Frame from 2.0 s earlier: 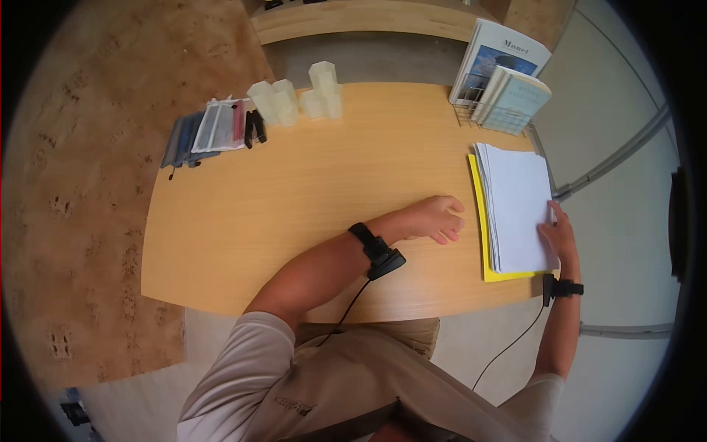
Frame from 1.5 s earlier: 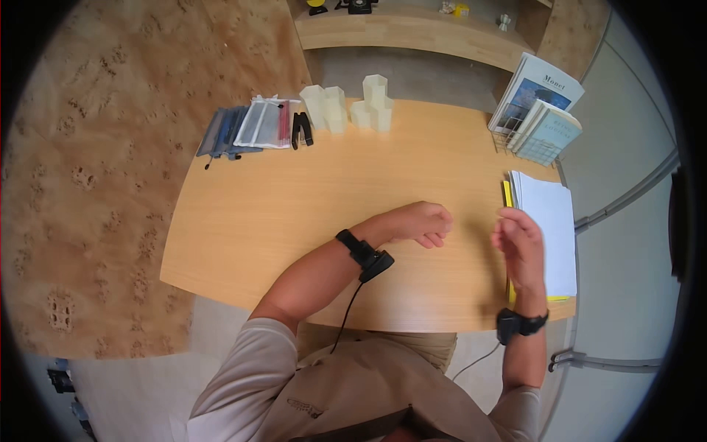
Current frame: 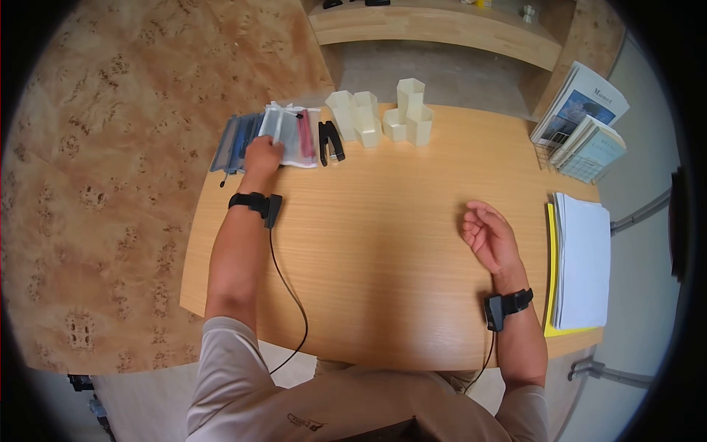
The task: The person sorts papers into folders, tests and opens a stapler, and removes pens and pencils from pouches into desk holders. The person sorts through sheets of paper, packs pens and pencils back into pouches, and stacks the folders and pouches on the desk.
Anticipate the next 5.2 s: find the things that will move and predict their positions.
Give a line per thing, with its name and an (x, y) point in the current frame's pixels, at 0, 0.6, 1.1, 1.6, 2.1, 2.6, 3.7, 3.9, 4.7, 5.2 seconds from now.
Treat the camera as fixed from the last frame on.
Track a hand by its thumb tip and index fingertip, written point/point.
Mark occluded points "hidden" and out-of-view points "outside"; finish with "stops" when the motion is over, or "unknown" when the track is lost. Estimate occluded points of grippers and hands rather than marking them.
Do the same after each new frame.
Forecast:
clear mesh pouch with white zipper: (292, 136) (420, 254) (407, 285) (415, 278) (423, 255) (424, 266) (418, 231) (418, 254) (427, 242) (519, 197)
bunch of red and black pencils: (305, 134) (420, 269) (406, 296) (413, 290) (429, 269) (425, 278) (432, 235) (434, 257) (387, 252) (351, 233)
left hand: (282, 143)/(269, 146) (384, 241)/(382, 241) (439, 252)/(436, 240) (448, 233)/(445, 228) (347, 248)/(347, 244) (410, 256)/(415, 239) (406, 229)/(409, 231) (416, 250)/(423, 238) (378, 216)/(384, 221) (321, 195)/(328, 201)

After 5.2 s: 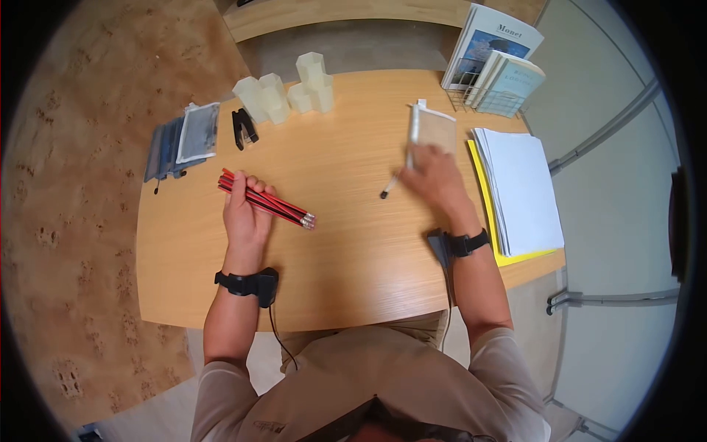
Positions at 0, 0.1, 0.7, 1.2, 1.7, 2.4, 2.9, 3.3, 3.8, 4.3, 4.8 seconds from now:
clear mesh pouch with white zipper: (434, 138) (420, 134) (426, 127) stops
bunch of red and black pencils: (266, 200) (266, 201) (303, 182) (270, 91) (303, 68) stops
clear mesh pouch with white zipper: (198, 133) (198, 133) (198, 133) (198, 133) (198, 133) (198, 133) (198, 136) (204, 171) (333, 198) (337, 219) (331, 193)
bunch of clear and black pens: (210, 133) (210, 133) (210, 133) (210, 133) (210, 133) (210, 135) (210, 137) (213, 185) (334, 217) (334, 232) (338, 209)
left hand: (235, 173)/(242, 176) (233, 169)/(241, 174) (302, 156)/(309, 160) (295, 84)/(293, 92) (318, 64)/(309, 74) (215, 118)/(206, 113) (181, 150)/(176, 151) (183, 166)/(184, 167) (306, 196)/(304, 174) (356, 180)/(360, 173) (256, 182)/(260, 176)
right hand: (405, 172)/(412, 151) (395, 179)/(398, 157) (330, 224)/(325, 226) (363, 166)/(356, 168) (358, 172)/(350, 174) (357, 172)/(350, 175) (358, 172)/(352, 176) (354, 174)/(346, 176) (351, 186)/(349, 186) (349, 187)/(345, 186) (371, 158)/(369, 163)

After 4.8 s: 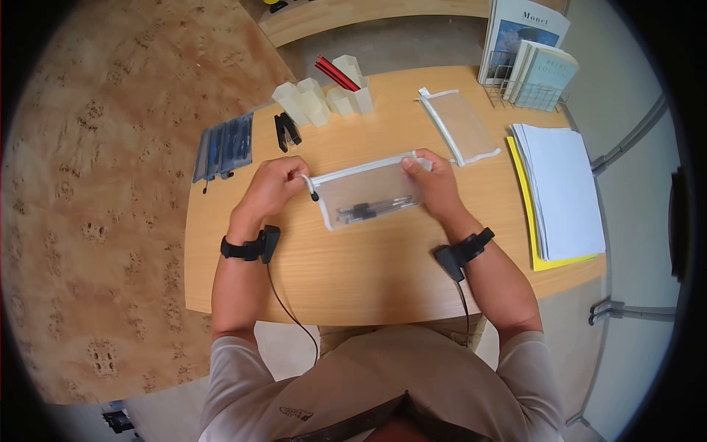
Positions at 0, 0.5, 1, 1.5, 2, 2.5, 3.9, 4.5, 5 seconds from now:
clear mesh pouch with white zipper: (369, 192) (376, 200) (379, 206) (369, 175) (361, 192) (444, 151) (450, 149) stops
bunch of clear and black pens: (377, 208) (373, 216) (377, 223) (383, 181) (373, 200) (324, 184) (289, 62) (324, 47) (306, 71)
left hand: (297, 183)/(301, 177) (363, 191)/(367, 172) (370, 199)/(368, 193) (346, 174)/(364, 155) (379, 181)/(380, 183) (313, 161)/(316, 173) (282, 54)/(285, 57) (319, 35)/(315, 42) (301, 61)/(300, 69)
right hand: (406, 158)/(406, 163) (401, 167)/(399, 170) (398, 171)/(399, 171) (394, 176)/(388, 176) (386, 192)/(386, 195) (454, 139)/(460, 120) (381, 199)/(379, 201) stops

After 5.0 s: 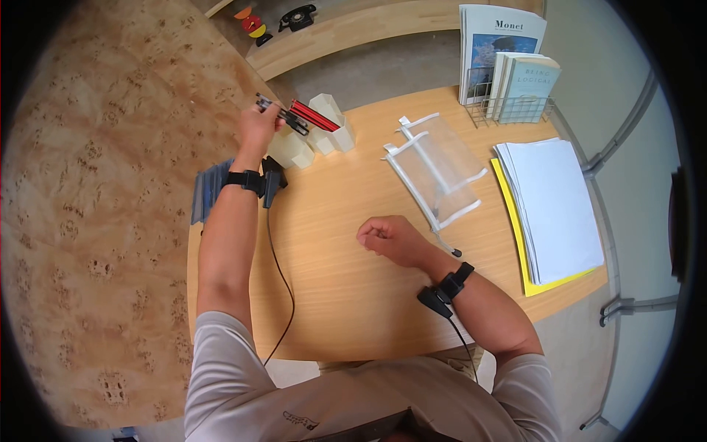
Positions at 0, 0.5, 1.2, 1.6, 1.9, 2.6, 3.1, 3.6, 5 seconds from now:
bunch of clear and black pens: (283, 116) (302, 128) (297, 135) stops
blue-gray mesh zipper pouch: (218, 186) (218, 186) (218, 186) (220, 188) (221, 191) (301, 271) (320, 261) (319, 284) (327, 277)
bunch of black pens: (231, 189) (231, 189) (231, 189) (226, 185) (227, 189) (314, 272) (333, 260) (337, 282) (334, 280)
left hand: (278, 105)/(279, 113) (296, 115)/(296, 117) (227, 164)/(227, 170) (235, 196)/(212, 197) (225, 197)/(216, 201) (283, 262)/(282, 256) (303, 269)/(299, 260) (297, 287)/(290, 282) (317, 253)/(314, 242)
right hand: (361, 240)/(363, 243) (361, 240)/(363, 243) (362, 240)/(364, 243) (362, 238)/(363, 242) (364, 237)/(363, 241) (359, 233)/(356, 219) (363, 231)/(359, 225) (368, 216)/(369, 202) (368, 221)/(363, 226)

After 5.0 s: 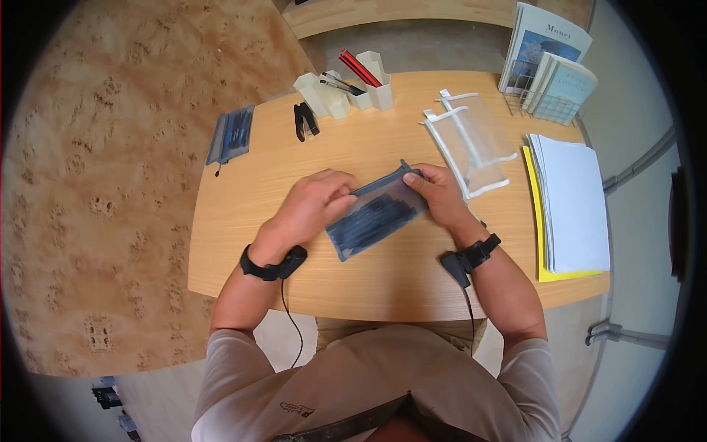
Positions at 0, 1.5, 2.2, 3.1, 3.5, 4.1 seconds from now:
blue-gray mesh zipper pouch: (373, 214) (383, 229) (391, 190) (391, 194) (375, 188) (361, 191)
bunch of black pens: (372, 223) (387, 236) (394, 197) (368, 185) (312, 164) (390, 186)
left hand: (351, 198)/(349, 186) (376, 207)/(372, 203) (375, 198)/(374, 185) (370, 171)/(370, 165) (305, 146)/(301, 146) (399, 170)/(385, 145)
right hand: (406, 175)/(399, 181) (403, 182)/(400, 183) (399, 200)/(388, 183) (407, 177)/(417, 145) (421, 173)/(427, 145) (390, 210)/(379, 193)

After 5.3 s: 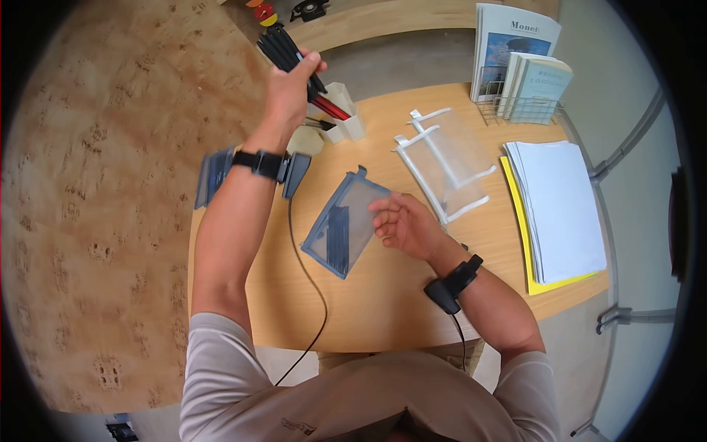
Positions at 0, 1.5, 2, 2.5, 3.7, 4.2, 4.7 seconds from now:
bunch of black pens: (293, 64) (262, 97) (337, 126) (330, 120) (330, 81) (340, 102) (340, 102)
left hand: (315, 55)/(312, 54) (281, 91)/(279, 93) (336, 136)/(336, 127) (350, 131)/(344, 129) (344, 83)/(343, 80) (328, 76)/(331, 77) (317, 197)/(315, 195)
right hand: (395, 191)/(373, 210) (389, 201)/(377, 209) stops

